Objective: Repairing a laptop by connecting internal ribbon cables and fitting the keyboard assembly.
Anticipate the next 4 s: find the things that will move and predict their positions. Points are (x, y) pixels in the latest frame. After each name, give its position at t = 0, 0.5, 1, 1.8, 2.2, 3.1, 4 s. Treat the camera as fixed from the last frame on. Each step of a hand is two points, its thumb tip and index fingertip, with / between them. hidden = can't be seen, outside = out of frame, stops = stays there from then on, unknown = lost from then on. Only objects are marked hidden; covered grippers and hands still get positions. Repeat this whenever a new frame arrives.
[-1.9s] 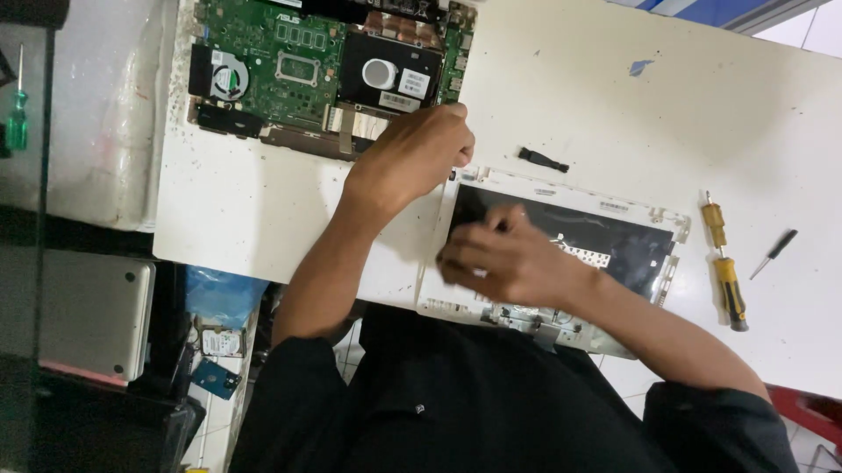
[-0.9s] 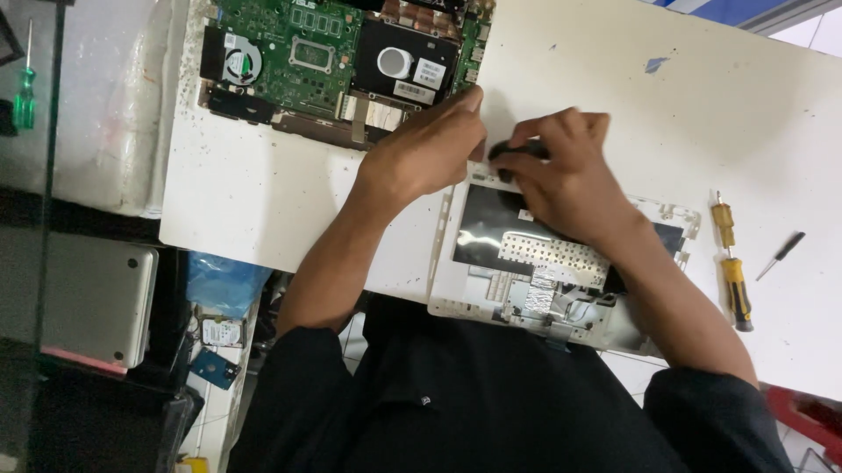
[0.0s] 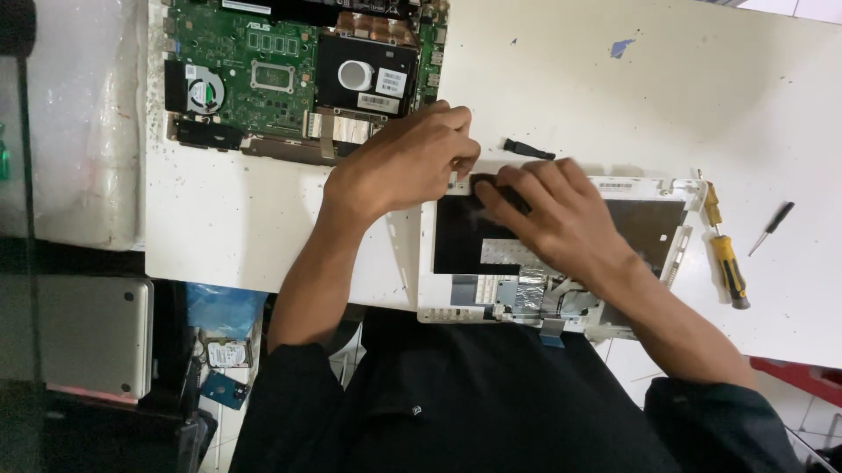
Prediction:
white laptop keyboard assembly: (555, 250) (555, 258) (550, 258) (560, 256) (580, 252) (576, 237) (543, 235)
dark grey wiping cloth: (503, 193) (465, 206) (476, 198) (528, 164) (786, 176) (641, 206) (599, 212)
left hand: (438, 162)/(443, 190) (440, 163)/(448, 194) (434, 165)/(448, 194) (441, 179)/(456, 201) (453, 173)/(468, 197) (450, 167)/(446, 147) (430, 160)/(423, 159)
right hand: (497, 194)/(493, 195) (454, 200)/(449, 205) (469, 197)/(448, 196) (536, 163)/(532, 151) (785, 174)/(788, 169) (629, 221)/(626, 199) (597, 224)/(587, 228)

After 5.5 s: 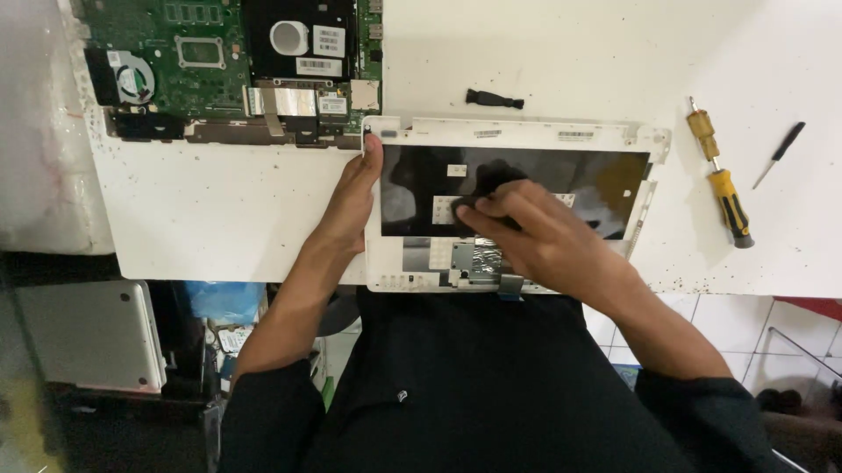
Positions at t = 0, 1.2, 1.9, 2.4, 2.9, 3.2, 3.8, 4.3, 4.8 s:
white laptop keyboard assembly: (508, 205) (509, 210) (510, 211) (510, 216) (505, 225) (501, 220) (503, 218) (508, 214) (535, 158)
dark grey wiping cloth: (484, 197) (424, 200) (382, 250) (375, 236) (411, 223) (371, 277) (383, 243) (480, 288) (794, 204)
left hand: (358, 144)/(369, 156) (359, 149)/(387, 162) (344, 156)/(379, 152) (342, 156)/(383, 142) (348, 153)/(400, 148) (354, 166)/(391, 170) (357, 160)/(393, 162) (353, 149)/(395, 135) (391, 73)/(415, 52)
right hand: (491, 219)/(468, 215) (424, 220)/(388, 208) (409, 246)/(387, 248) (404, 243)/(386, 235) (444, 231)/(422, 222) (391, 268)/(361, 284) (406, 237)/(384, 240) (498, 271)/(467, 273) (761, 211)/(785, 173)

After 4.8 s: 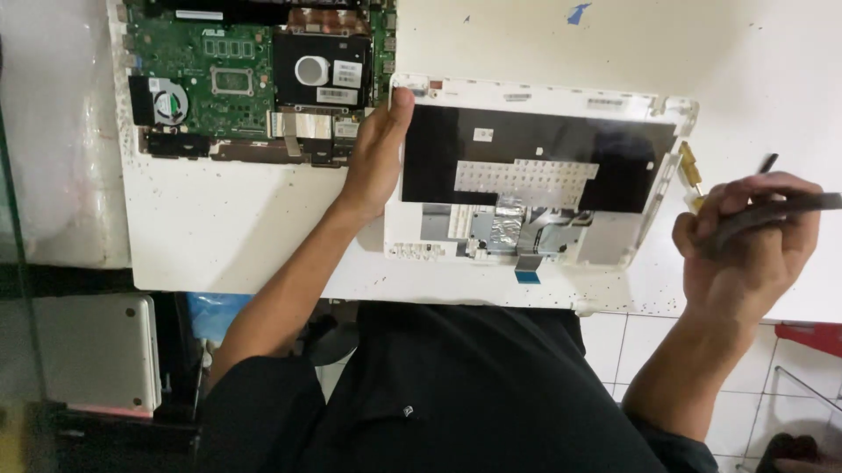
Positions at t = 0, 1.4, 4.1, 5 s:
white laptop keyboard assembly: (530, 175) (540, 147) (503, 168) (502, 172)
dark grey wiping cloth: (763, 214) (549, 226) (639, 222) (639, 222)
small black brush: hidden hidden (423, 222) (419, 243)
left hand: (403, 96)/(424, 83) (412, 57)/outside (391, 88)/(407, 71) (384, 91)/(381, 114)
right hand: (735, 222)/(752, 187) (584, 219)/(559, 213) (418, 236)/(410, 216) (418, 252)/(408, 245)

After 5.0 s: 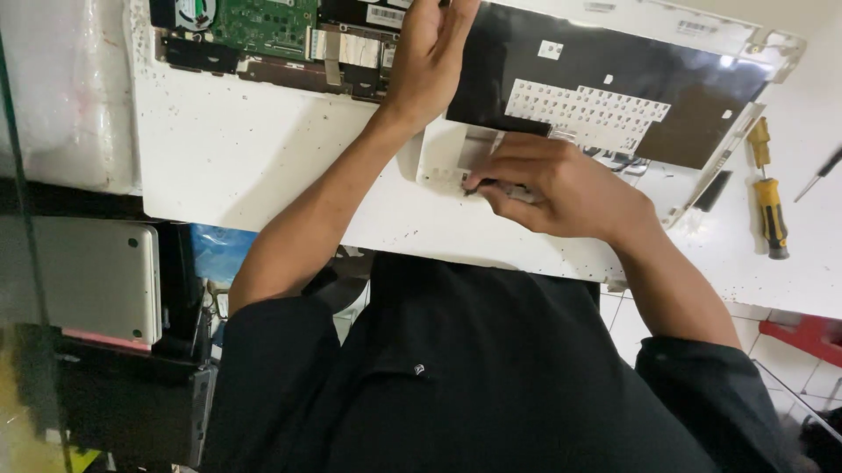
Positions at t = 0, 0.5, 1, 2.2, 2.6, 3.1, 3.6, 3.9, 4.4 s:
white laptop keyboard assembly: (589, 112) (596, 102) (588, 107) (577, 113) (573, 112) stops
small black brush: (479, 185) (471, 183) (456, 185) (424, 206) (413, 206) (416, 200) (417, 194) stops
left hand: outside/(455, 28) outside outside outside outside outside outside outside outside
right hand: (481, 195)/(467, 186) (474, 203)/(462, 187) (455, 199)/(440, 183) (426, 222)/(418, 216) (404, 213)/(416, 207) (406, 207)/(425, 206) (407, 204)/(421, 198) stops

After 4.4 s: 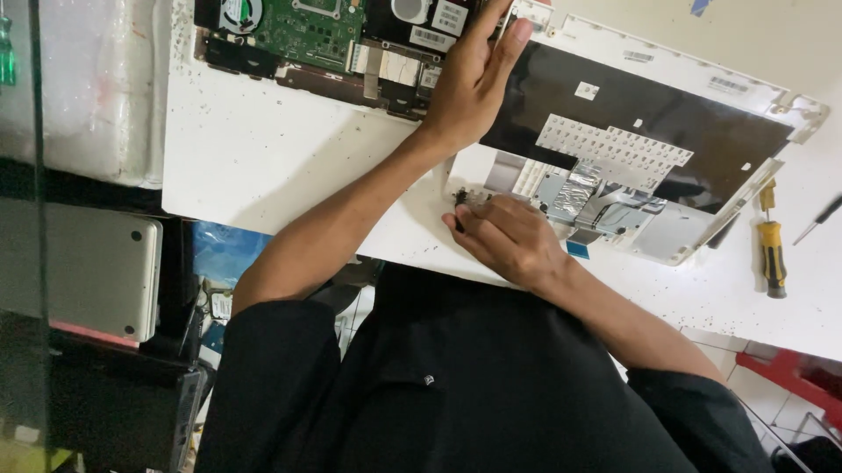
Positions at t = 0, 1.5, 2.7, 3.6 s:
small black brush: (460, 210) (475, 215) (516, 223) (517, 200)
left hand: (524, 29)/outside (521, 29)/(547, 6) (524, 33)/outside (525, 34)/outside
right hand: (450, 222)/(462, 218) (465, 225)/(486, 235) (503, 237)/(529, 239) (499, 206)/(511, 193)

